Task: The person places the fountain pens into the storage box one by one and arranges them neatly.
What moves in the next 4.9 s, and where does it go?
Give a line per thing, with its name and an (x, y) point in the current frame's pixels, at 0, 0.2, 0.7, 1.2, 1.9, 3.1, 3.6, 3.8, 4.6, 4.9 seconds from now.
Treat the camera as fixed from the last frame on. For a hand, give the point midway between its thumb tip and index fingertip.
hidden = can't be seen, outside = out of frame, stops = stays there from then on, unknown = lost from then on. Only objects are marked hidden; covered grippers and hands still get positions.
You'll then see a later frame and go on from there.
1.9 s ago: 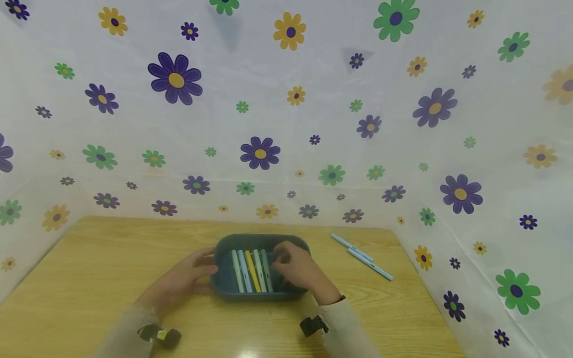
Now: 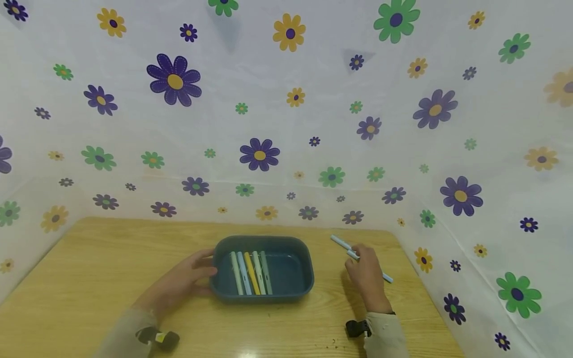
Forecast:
light blue fountain pen: (370, 266) (370, 266) (368, 266) (360, 271) (346, 278) (335, 274) (331, 263) (330, 260) (329, 253) (329, 253)
right hand: (351, 252) (355, 254) (361, 259) (357, 264) (344, 271) (333, 262) (329, 251) (328, 248) (327, 241) (327, 240)

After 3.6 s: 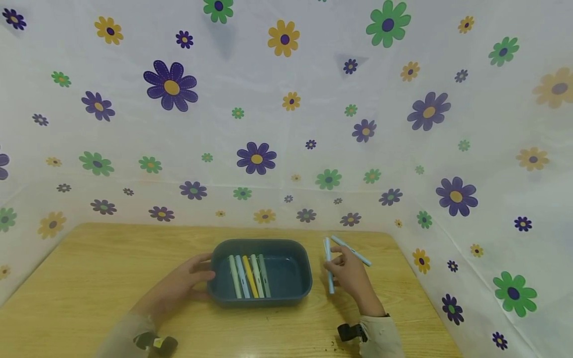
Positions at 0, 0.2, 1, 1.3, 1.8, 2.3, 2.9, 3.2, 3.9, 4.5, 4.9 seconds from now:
light blue fountain pen: (329, 266) (328, 263) (327, 255) (327, 254) (326, 254) (326, 254) (319, 253) (319, 252) (316, 253) (307, 255) (300, 261)
right hand: (327, 253) (326, 250) (324, 243) (325, 242) (324, 241) (324, 241) (317, 243) (317, 241) (315, 242) (305, 245) (297, 249)

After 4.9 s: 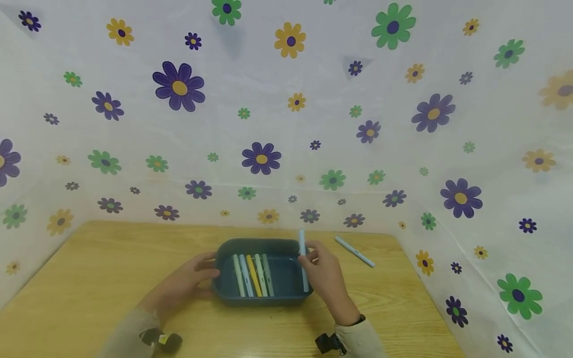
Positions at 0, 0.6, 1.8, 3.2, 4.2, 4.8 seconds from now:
light blue fountain pen: (304, 261) (288, 267) (280, 275) stops
right hand: (301, 249) (287, 260) (283, 272) (297, 246) (325, 248) (326, 251)

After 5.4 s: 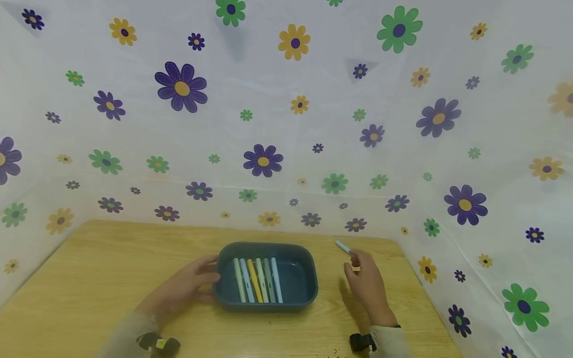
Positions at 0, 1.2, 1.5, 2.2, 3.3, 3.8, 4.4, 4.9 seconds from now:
light blue fountain pen: (355, 256) (358, 268) (355, 269) (354, 272) (348, 281) (349, 282) (345, 271) (343, 262)
right hand: (347, 255) (361, 269) (358, 272) (355, 274) (347, 279) (347, 277) (343, 262) (342, 252)

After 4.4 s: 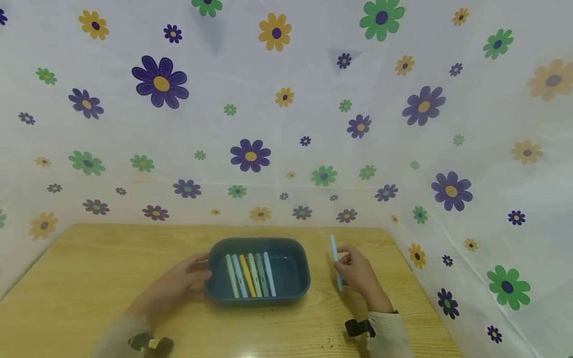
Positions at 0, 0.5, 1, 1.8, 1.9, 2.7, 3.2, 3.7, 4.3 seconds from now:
light blue fountain pen: (337, 263) (334, 254) (329, 254) (323, 251) (323, 252) (320, 251) (312, 254) (313, 250) (289, 256)
right hand: (335, 254) (333, 244) (328, 244) (322, 242) (321, 242) (319, 242) (312, 244) (313, 240) (290, 244)

